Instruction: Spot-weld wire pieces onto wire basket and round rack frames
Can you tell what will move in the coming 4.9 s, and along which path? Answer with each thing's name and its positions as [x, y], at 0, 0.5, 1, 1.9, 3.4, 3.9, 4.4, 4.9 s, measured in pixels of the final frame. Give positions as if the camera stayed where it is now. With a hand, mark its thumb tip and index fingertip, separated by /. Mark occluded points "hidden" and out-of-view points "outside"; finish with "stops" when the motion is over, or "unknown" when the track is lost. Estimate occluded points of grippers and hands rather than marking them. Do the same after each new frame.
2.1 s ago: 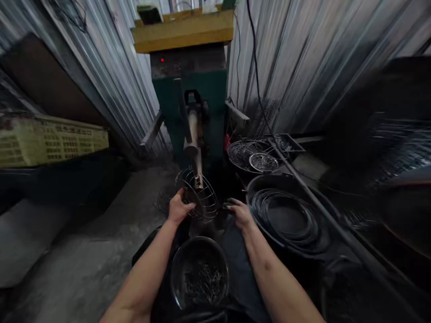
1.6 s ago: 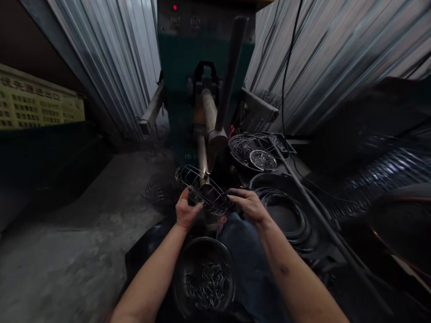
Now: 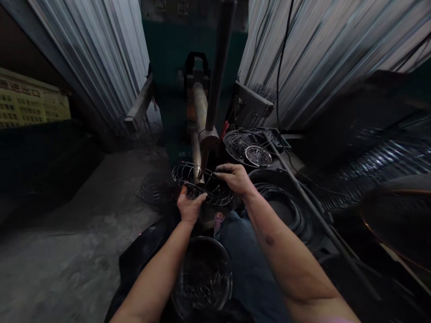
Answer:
oval wire basket: [201, 184] [202, 186] [200, 184] [201, 186] [199, 194] [200, 196] [201, 199] [197, 201]
yellow-handled pliers: hidden hidden hidden hidden outside outside outside [255, 289]
left hand: [206, 193]/[194, 182] [205, 194]/[195, 187] [204, 191]/[193, 186] [199, 193]/[195, 193] [195, 206]/[197, 204] unknown
right hand: [212, 174]/[214, 173] [225, 185]/[224, 180] [223, 179]/[221, 176] [223, 182]/[222, 177] [282, 251]/[278, 242] outside unknown

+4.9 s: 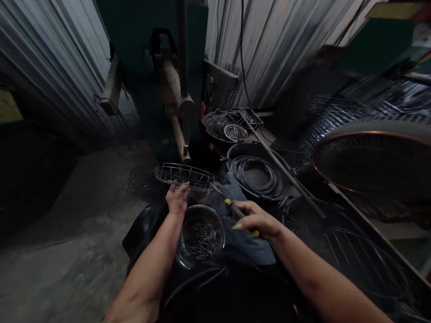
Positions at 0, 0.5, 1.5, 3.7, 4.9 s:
oval wire basket: [185, 177] [184, 178] [179, 175] [187, 162] [187, 163]
yellow-handled pliers: [232, 206] [217, 193] [197, 189] hidden hidden
left hand: [187, 184]/[178, 182] [186, 184]/[177, 182] [181, 182]/[175, 182] [197, 178]/[197, 163] [192, 177]/[190, 165]
right hand: [239, 225]/[239, 220] [221, 209]/[224, 207] [201, 211]/[202, 208] unknown

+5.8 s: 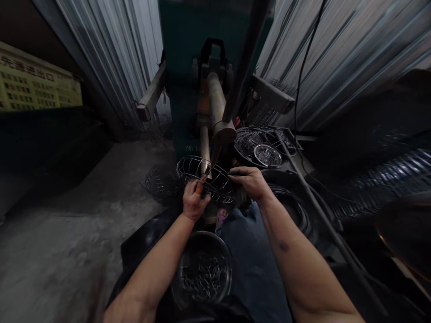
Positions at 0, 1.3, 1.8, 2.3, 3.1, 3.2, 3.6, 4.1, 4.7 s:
left hand: [209, 193]/[205, 179] [212, 191]/[198, 176] [214, 190]/[204, 181] [213, 190]/[204, 181] [206, 186]/[199, 182] [205, 185]/[198, 182] [203, 187]/[200, 187] [202, 186]/[202, 188] [197, 186]/[203, 190]
right hand: [227, 176]/[228, 173] [224, 173]/[222, 170] [231, 176]/[229, 173] [236, 180]/[233, 177] [224, 169]/[224, 169] [221, 168]/[221, 168] [231, 177]/[229, 173] stops

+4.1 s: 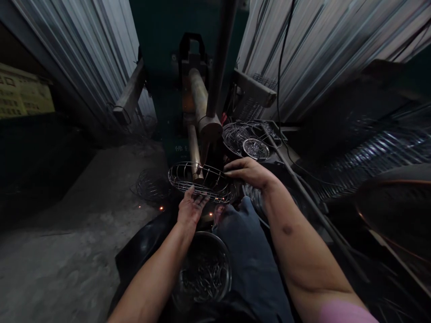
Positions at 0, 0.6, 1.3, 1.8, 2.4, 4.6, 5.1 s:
oval wire basket: [203, 182] [201, 182] [202, 182] [201, 180] [194, 190] hidden hidden
left hand: [194, 187]/[194, 189] [189, 188]/[195, 192] [207, 203]/[195, 186] [207, 197]/[194, 181] [199, 204]/[183, 189] unknown
right hand: [222, 175]/[220, 171] [223, 175]/[221, 171] [235, 187]/[231, 181] [224, 180]/[223, 175] [215, 183]/[216, 177] outside outside

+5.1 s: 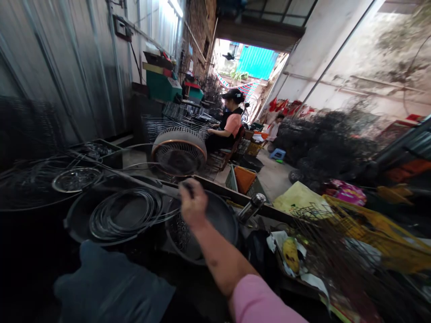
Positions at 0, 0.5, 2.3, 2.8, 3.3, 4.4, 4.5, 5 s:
round wire rack: [150, 182] outside hidden hidden outside outside hidden outside
right hand: [179, 187]/[177, 184] outside unknown

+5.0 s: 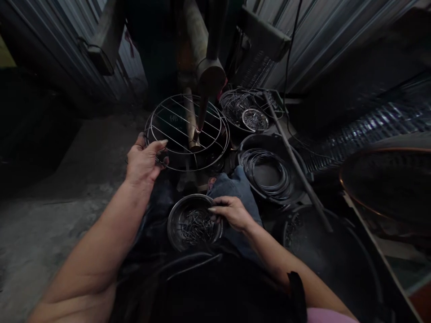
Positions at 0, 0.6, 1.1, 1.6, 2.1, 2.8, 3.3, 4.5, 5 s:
round wire rack: [187, 132] [187, 131] [188, 132] [188, 132] [187, 132] [188, 132] [183, 127] [176, 121] hidden
short wire piece: [213, 205] [249, 196] [250, 202] [248, 192] [236, 216] [252, 195] [211, 159] [199, 138] hidden
left hand: [167, 142]/[153, 135] [166, 143]/[155, 135] [166, 143]/[156, 136] [166, 143]/[153, 135] [164, 142]/[153, 133] [166, 143]/[154, 134] [162, 137]/[148, 127] [155, 125]/[144, 119] unknown
right hand: [212, 206]/[214, 205] [245, 192]/[250, 193] [247, 201]/[248, 199] [243, 190]/[242, 188] [247, 221]/[240, 223] [250, 194]/[248, 191] [206, 148]/[203, 149] [199, 136]/[198, 137] [225, 149]/[222, 145]

